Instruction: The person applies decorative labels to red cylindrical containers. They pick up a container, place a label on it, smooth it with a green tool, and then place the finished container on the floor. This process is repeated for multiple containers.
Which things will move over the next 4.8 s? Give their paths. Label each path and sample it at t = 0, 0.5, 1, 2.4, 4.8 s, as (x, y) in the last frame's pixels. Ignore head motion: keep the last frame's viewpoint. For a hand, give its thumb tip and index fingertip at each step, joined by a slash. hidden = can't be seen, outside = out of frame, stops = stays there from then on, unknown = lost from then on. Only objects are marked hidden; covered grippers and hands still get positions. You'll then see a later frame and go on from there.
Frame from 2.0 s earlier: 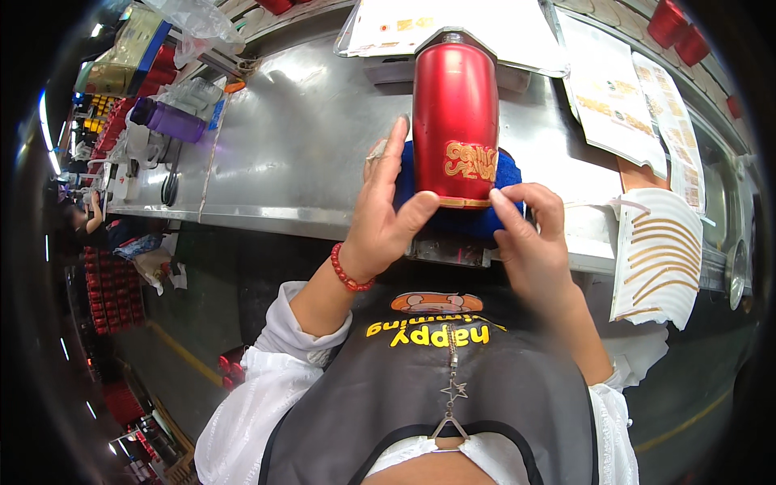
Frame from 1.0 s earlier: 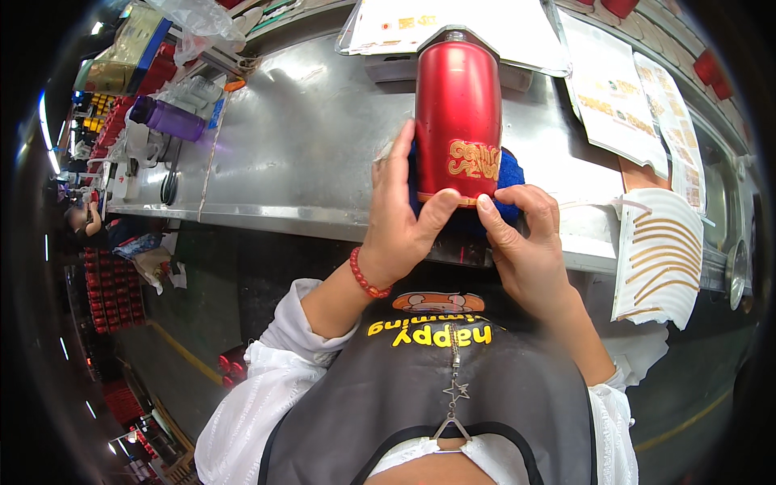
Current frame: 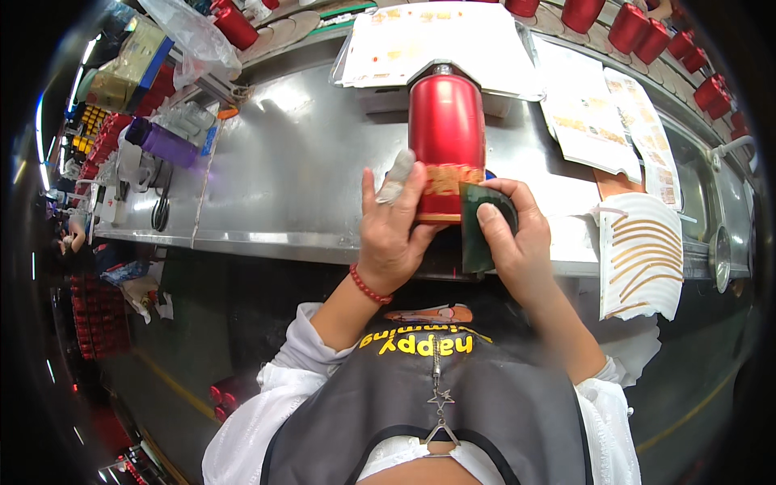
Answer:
red bottle: (446, 145) (449, 146) (451, 142) (436, 158) (446, 149)
gold square character label: hidden hidden hidden (624, 111) (459, 134)
left hand: (443, 222)/(423, 165) (442, 215)/(430, 159) (453, 220)/(440, 154) (431, 232)/(387, 170) (452, 138)/(411, 99)
right hand: (483, 205)/(484, 186) (490, 211)/(487, 194) (491, 214)/(487, 198) (626, 119)/(628, 120) (473, 185)/(466, 132)

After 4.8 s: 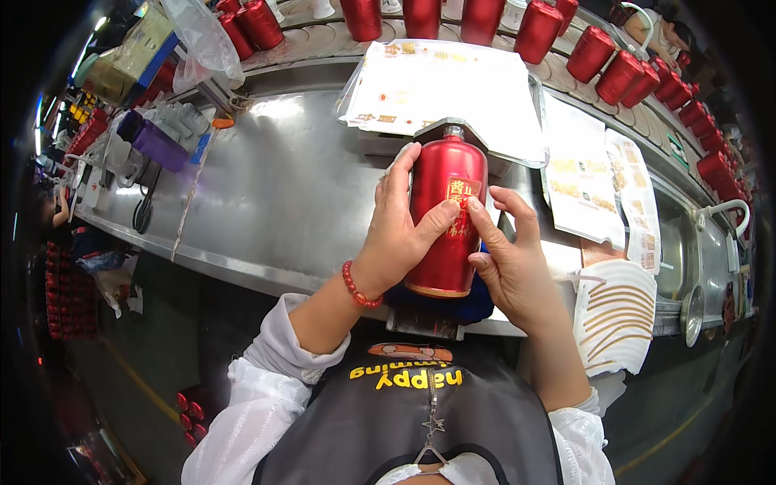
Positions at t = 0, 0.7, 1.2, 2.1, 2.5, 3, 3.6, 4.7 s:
red bottle: (445, 216) (445, 216) (445, 216) (445, 214) (446, 213) (443, 216) (446, 215) (222, 395)
green scraper: hidden hidden hidden (444, 217) (522, 208) (432, 185) (475, 98) hidden
left hand: (453, 207)/(416, 153) (445, 192)/(419, 153) (446, 202)/(413, 153) (423, 193)/(408, 148) (449, 288)/(474, 227) (397, 211)/(390, 157) (436, 117)/(457, 138) (205, 400)/(206, 405)
right hand: (466, 257)/(468, 204) (465, 241)/(477, 182) (464, 251)/(462, 197) (465, 211)/(473, 204) (518, 188)/(522, 183) (456, 209)/(460, 201) (479, 106)/(476, 91) (483, 173)/(490, 159)

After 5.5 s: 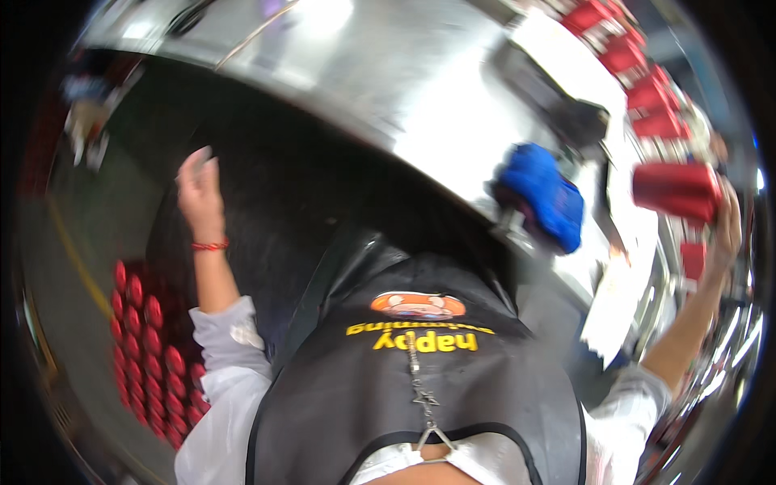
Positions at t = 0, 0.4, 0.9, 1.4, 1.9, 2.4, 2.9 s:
red bottle: (677, 192) (575, 189) (594, 173) stops
green scraper: hidden (593, 209) hidden hidden hidden hidden (642, 122)
gold lettering label with red dot: hidden hidden hidden hidden (599, 72) (637, 98) (622, 96)
left hand: (214, 168)/(204, 156) (616, 163)/(599, 167) (617, 152)/(591, 143) (612, 155)/(572, 130) (610, 149)/(573, 122) (640, 94)/(634, 87) (622, 92)/(619, 84)
right hand: (724, 198)/(718, 179) (619, 157)/(592, 154) (625, 126)/(619, 117) (585, 75)/(591, 75) (609, 69)/(609, 67) (657, 99)/(652, 86) (638, 89)/(629, 91)

